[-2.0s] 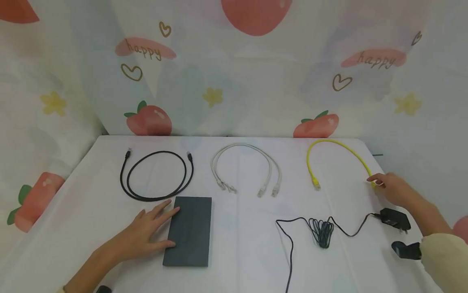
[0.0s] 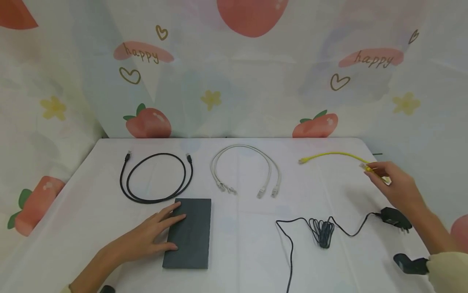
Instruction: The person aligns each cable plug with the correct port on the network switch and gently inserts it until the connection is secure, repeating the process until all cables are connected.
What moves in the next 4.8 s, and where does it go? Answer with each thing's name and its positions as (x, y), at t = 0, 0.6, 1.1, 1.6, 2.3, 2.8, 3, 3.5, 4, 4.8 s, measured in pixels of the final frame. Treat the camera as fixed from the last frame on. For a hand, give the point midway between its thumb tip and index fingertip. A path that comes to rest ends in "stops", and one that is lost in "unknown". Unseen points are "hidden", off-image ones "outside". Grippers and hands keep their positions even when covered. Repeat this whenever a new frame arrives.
yellow ethernet cable: (342, 154) (344, 160) (349, 169) (355, 178) (357, 191) (354, 199) (352, 199) (347, 202) (353, 205) (354, 204)
left hand: (191, 230) (190, 233) (187, 243) unknown
right hand: (375, 172) (369, 181) (352, 197) (337, 207) (320, 223) (304, 231) (298, 232) (286, 233) (290, 230) outside

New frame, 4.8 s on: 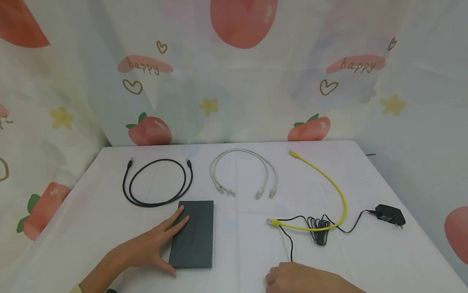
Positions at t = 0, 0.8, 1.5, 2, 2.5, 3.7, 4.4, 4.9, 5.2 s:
right hand: outside outside (263, 235) (255, 223) (244, 213) (227, 208) stops

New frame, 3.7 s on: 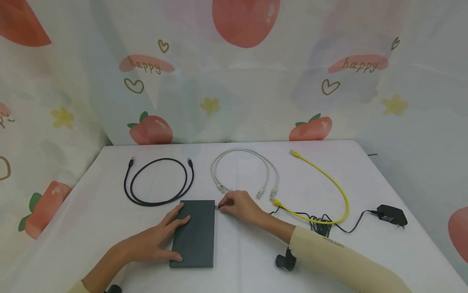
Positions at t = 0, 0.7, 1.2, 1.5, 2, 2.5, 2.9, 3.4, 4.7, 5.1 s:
black power adapter with cord: (321, 225) (320, 225) (320, 225) (319, 223) (319, 224) (319, 226) (320, 227) (330, 228) stops
right hand: (228, 207) (227, 207) (228, 208) (227, 208) (227, 206) (226, 206) (227, 206) (249, 197) (282, 204) (283, 203)

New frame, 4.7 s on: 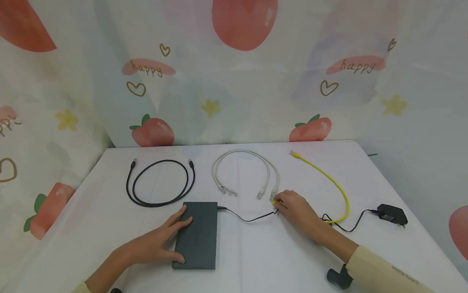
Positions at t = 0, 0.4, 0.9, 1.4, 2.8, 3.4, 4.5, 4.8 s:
yellow ethernet cable: (346, 198) (346, 197) (351, 197) (352, 198) (343, 201) (336, 209) (333, 219) (333, 222)
right hand: (282, 204) (283, 203) (294, 198) (297, 204) (285, 226) (274, 235) (256, 246) (251, 248)

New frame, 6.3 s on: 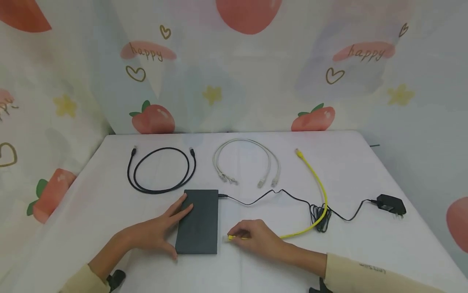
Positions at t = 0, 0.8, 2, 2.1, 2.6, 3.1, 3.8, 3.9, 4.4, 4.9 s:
yellow ethernet cable: (325, 208) (318, 210) (314, 212) (314, 212) (313, 214) (314, 211) (312, 215) stops
right hand: (239, 237) (232, 238) (227, 241) (227, 241) (228, 242) (232, 237) (267, 188) (272, 182) (283, 180) (282, 182)

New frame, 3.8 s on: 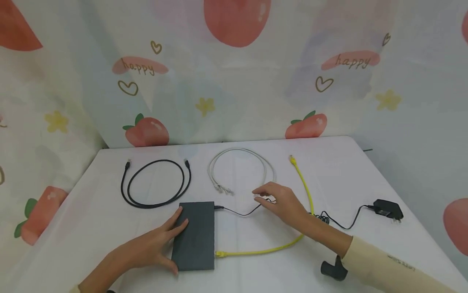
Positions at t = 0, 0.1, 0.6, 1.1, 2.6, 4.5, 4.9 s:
gray ethernet cable: (243, 149) (243, 149) (243, 148) (243, 148) (242, 150) (305, 144) (318, 128)
right hand: (263, 197) (269, 191) (279, 187) (279, 190) (287, 139) (371, 104) (373, 92)

